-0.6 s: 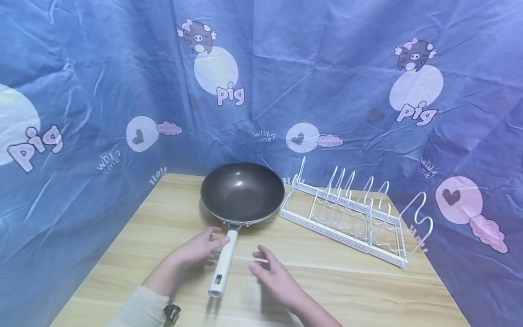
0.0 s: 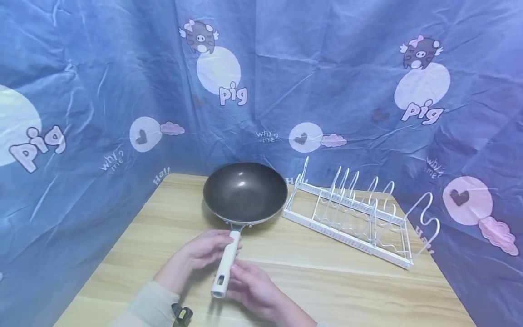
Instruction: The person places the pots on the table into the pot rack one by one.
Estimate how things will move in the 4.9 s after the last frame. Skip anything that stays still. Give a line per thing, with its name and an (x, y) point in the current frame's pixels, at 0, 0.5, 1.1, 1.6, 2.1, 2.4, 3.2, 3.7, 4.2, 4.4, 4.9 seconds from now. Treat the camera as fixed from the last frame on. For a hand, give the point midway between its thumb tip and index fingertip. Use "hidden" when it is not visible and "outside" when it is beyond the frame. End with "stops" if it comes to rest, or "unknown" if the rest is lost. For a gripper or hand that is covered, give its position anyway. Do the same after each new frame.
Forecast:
white frying pan with dark interior: (244, 197) (245, 197) (241, 197) (241, 186) (246, 176) (249, 174) (261, 167) (268, 163) (277, 155) (283, 152) (306, 143)
left hand: (239, 240) (242, 242) (243, 242) (243, 241) (251, 242) (258, 243) (268, 239) (277, 236) (281, 234) (283, 232) (295, 229)
right hand: (228, 269) (226, 269) (228, 272) (227, 278) (232, 281) (238, 286) (248, 277) (260, 276) (269, 270) (270, 268) (275, 260)

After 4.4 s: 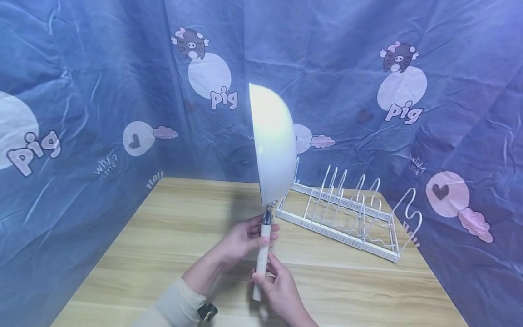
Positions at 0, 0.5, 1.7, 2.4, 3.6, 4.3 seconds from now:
white frying pan with dark interior: (273, 152) (294, 142) (310, 163) (308, 174) stops
left hand: (274, 229) (285, 225) (292, 224) (291, 227) stops
right hand: (263, 264) (268, 257) (267, 249) (266, 248) (267, 254) (267, 257)

